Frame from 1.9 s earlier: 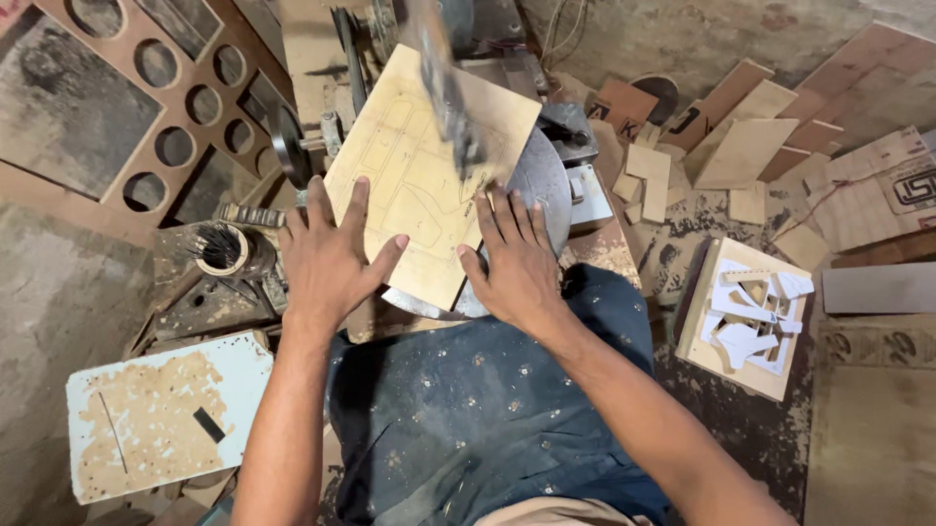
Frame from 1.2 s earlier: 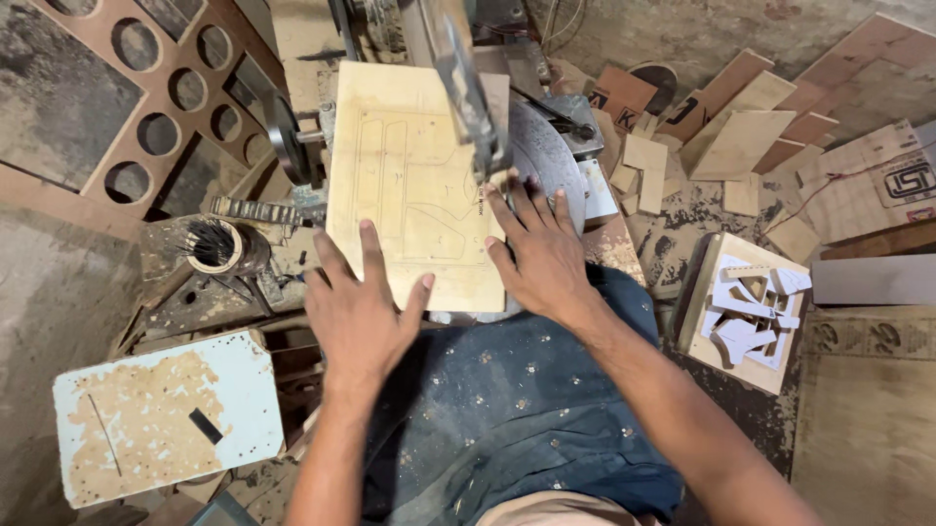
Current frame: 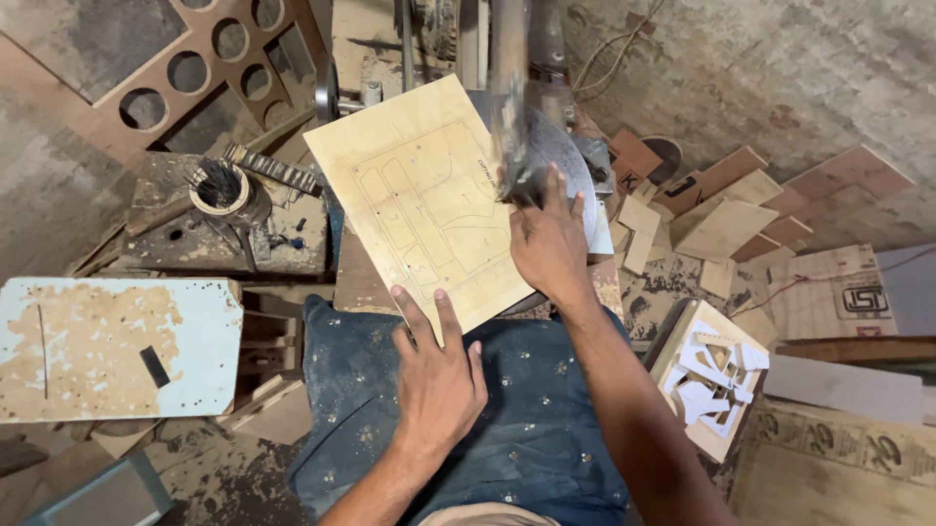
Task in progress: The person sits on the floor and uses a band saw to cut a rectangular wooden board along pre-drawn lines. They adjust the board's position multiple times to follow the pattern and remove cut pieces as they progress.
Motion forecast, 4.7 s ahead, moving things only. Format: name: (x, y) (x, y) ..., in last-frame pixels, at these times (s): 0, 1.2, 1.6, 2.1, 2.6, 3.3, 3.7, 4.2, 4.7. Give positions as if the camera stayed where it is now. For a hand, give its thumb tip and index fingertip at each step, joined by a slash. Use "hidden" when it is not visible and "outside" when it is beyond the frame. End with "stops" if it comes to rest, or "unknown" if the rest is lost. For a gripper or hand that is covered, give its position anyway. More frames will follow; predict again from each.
rectangular light wooden board with drawn pattern: (433, 202) (442, 208) (443, 205) (441, 203) (445, 213) (447, 237) (461, 254) (464, 261) (476, 258)
left hand: (475, 348)/(436, 298) (467, 348)/(477, 280) (467, 344)/(479, 276) (471, 325)/(464, 266) (463, 184)/(480, 149) (446, 197)/(456, 154) (431, 220)/(435, 174) (435, 263)/(412, 203) (479, 317)/(442, 245)
right hand: (513, 213)/(509, 187) (510, 206)/(511, 192) (510, 202)/(502, 182) (511, 201)/(512, 189) (528, 208)/(531, 198) (520, 235)/(529, 210) (524, 222)/(522, 193) (520, 208)/(527, 175) (525, 196)/(523, 184)

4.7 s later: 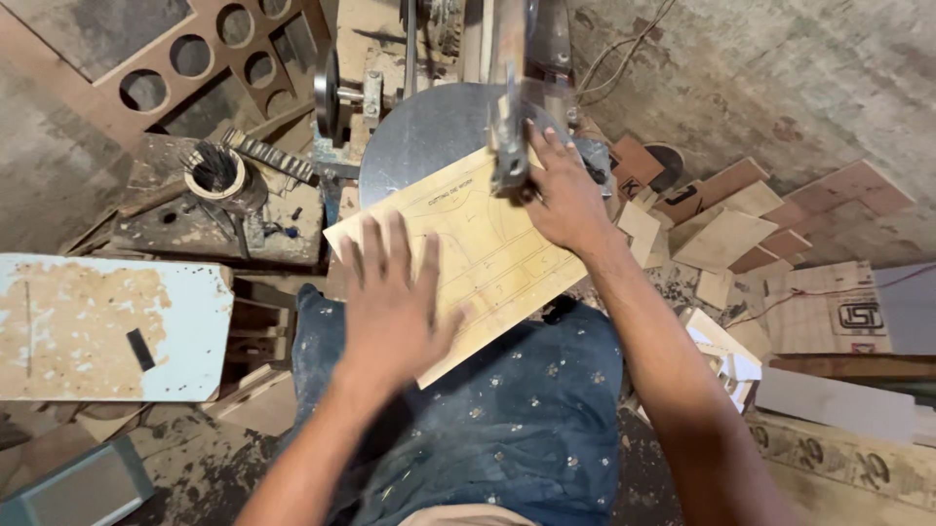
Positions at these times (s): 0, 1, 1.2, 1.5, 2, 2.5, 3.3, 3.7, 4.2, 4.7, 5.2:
rectangular light wooden board with drawn pattern: (468, 251) (473, 243) (470, 247) (471, 244) (470, 238) (468, 224) (467, 217) (469, 217) (466, 208) (464, 201) (461, 199)
left hand: (467, 310)/(433, 236) (459, 333)/(479, 277) (460, 335)/(478, 279) (455, 340)/(479, 278) (452, 328)/(475, 270) (439, 320)/(469, 260) (415, 305)/(462, 246) (396, 292)/(456, 239) (388, 284)/(453, 228) (384, 268)/(448, 218) (375, 266)/(448, 212)
right hand: (521, 191)/(519, 179) (522, 189)/(505, 149) (518, 190)/(511, 144) (514, 189)/(516, 151) (521, 187)/(506, 146) (526, 183)/(527, 172) (525, 183)/(523, 165) (531, 188)/(526, 144) (532, 182)/(529, 148) (530, 184)/(532, 151) (525, 190)/(535, 136)

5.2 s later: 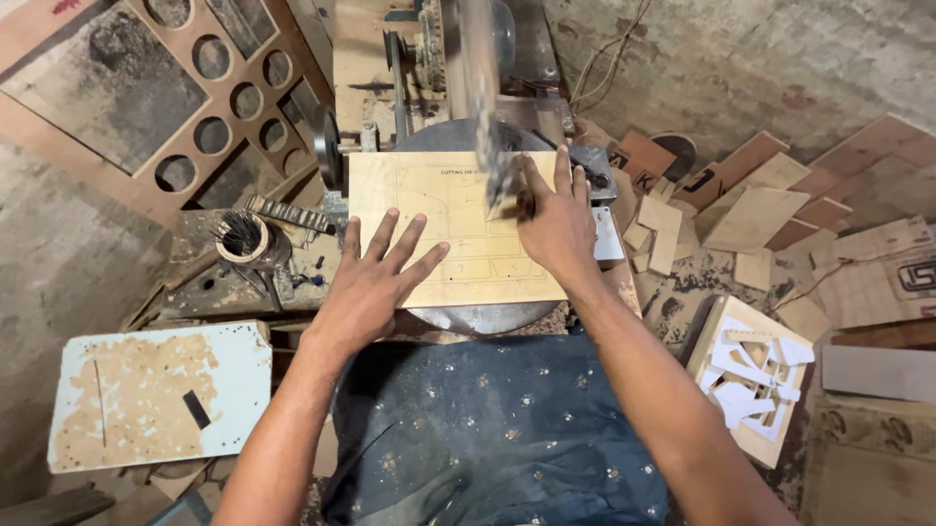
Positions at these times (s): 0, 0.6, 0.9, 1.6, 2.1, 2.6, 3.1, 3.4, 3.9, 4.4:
rectangular light wooden board with drawn pattern: (461, 226) (462, 221) (462, 219) (461, 219) (466, 218) (473, 221) (469, 222) (467, 227) (463, 232) (470, 251)
left hand: (389, 304)/(449, 242) (373, 278)/(445, 236) (372, 270)/(444, 230) (413, 281)/(433, 216) (447, 192)/(447, 151) (445, 194)/(445, 151) (438, 200)/(433, 156) (435, 206)/(429, 162) (424, 215)/(413, 173) (412, 292)/(399, 255)
right hand: (522, 207)/(523, 154) (519, 203)/(528, 154) (524, 200)/(530, 153) (514, 206)/(527, 151) (528, 231)/(527, 211) (509, 289)/(515, 263) (517, 287)/(521, 259) (520, 285)/(524, 258) (521, 278)/(531, 245) (516, 244)/(530, 202)

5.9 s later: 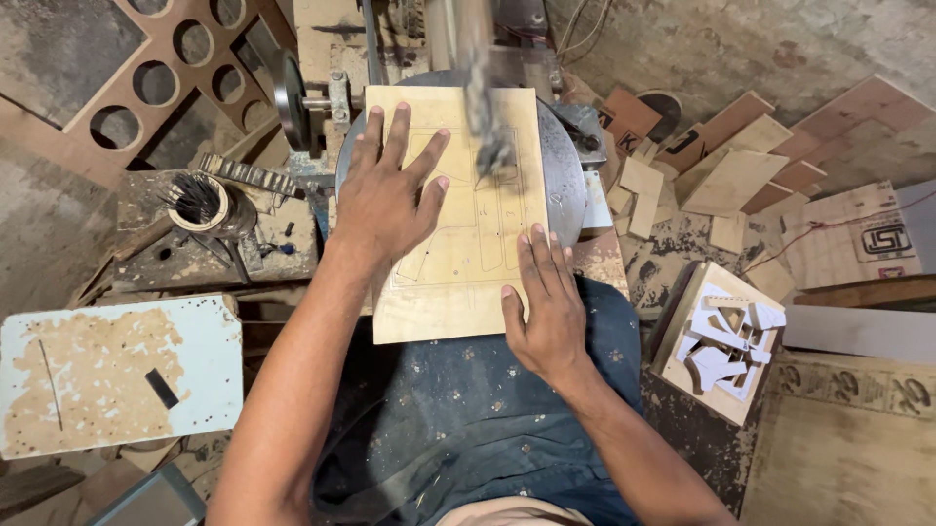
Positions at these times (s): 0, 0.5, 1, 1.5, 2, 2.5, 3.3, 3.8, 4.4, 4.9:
rectangular light wooden board with drawn pattern: (456, 209) (456, 206) (453, 201) (454, 195) (453, 187) (452, 181) (452, 179) (447, 184) (436, 188) (438, 192)
left hand: (440, 181)/(443, 134) (438, 174)/(441, 128) (438, 171)/(440, 125) (438, 162)/(439, 119) (438, 155)/(441, 111) (437, 146)/(439, 103) (440, 128)/(438, 79) (433, 133)/(425, 83) (412, 148)/(399, 95) (390, 201)/(354, 145)
right hand: (510, 290)/(524, 237) (509, 281)/(523, 230) (505, 276)/(521, 224) (505, 270)/(519, 217) (504, 263)/(518, 211) (505, 257)/(519, 205) (504, 252)/(516, 206) (509, 252)/(520, 209) (516, 242)/(524, 197) (514, 215)/(521, 190)

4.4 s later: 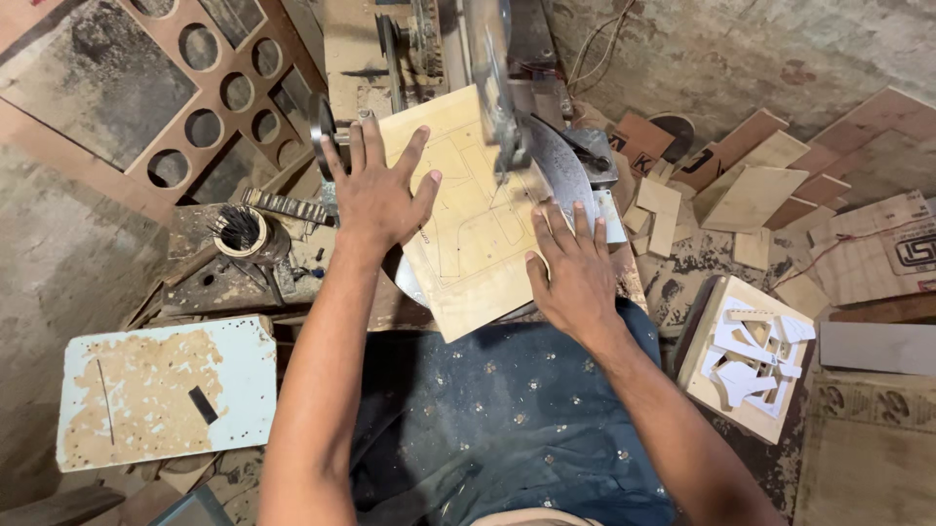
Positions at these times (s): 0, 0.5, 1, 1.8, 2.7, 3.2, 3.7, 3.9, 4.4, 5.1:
rectangular light wooden board with drawn pattern: (456, 209) (459, 213) (469, 227) (470, 220) (469, 204) (470, 201) (471, 194) (471, 192) (477, 184) (480, 180)
left hand: (434, 173)/(421, 127) (414, 221)/(383, 173) (476, 315)/(418, 268) (488, 298)/(440, 244) (481, 283)/(436, 224) (478, 280)/(434, 218) (476, 274)/(433, 211) (474, 269)/(431, 207) (466, 258)/(431, 195) (455, 249)/(437, 174)
right hand: (532, 256)/(539, 214) (529, 231)/(535, 209) (525, 196)/(515, 175) (526, 195)/(517, 174) (533, 183)/(528, 176) (530, 182)/(531, 175) (534, 167)/(530, 164) (533, 172)/(532, 171) (531, 171)/(535, 172) (543, 192)/(533, 163)

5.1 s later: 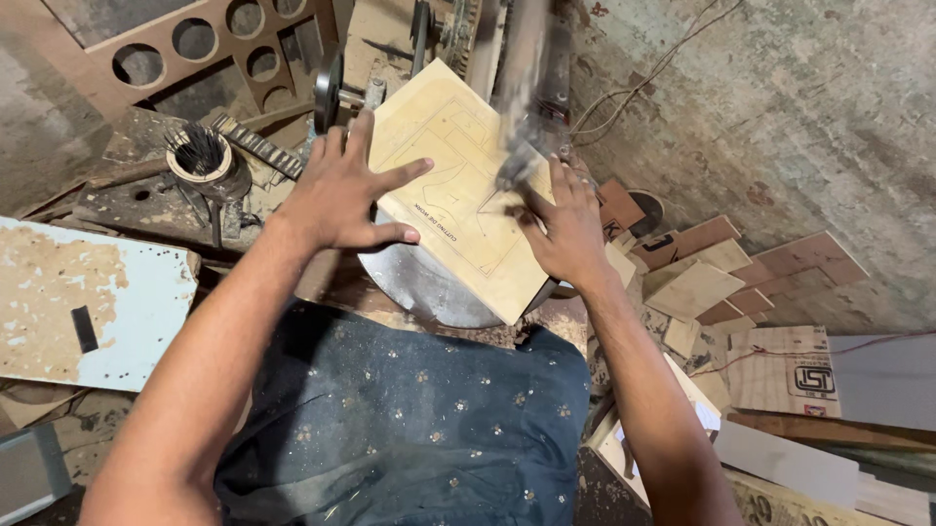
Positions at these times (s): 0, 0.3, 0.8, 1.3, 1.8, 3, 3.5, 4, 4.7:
rectangular light wooden board with drawn pattern: (468, 187) (472, 189) (473, 189) (469, 191) (470, 189) (480, 177) (481, 179) (482, 180) (489, 182)
left hand: (422, 244)/(428, 166) (418, 238)/(434, 160) (417, 221)/(434, 146) (484, 337)/(434, 217) (474, 326)/(435, 208) (467, 311)/(457, 202) (465, 307)/(457, 199) stops
right hand: (523, 219)/(522, 189) (519, 232)/(522, 197) (510, 238)/(527, 210) (503, 249)/(521, 218) (504, 248)/(523, 213) (498, 237)/(523, 197) (499, 235)/(523, 197) (495, 233)/(520, 195) (556, 271)/(577, 246)

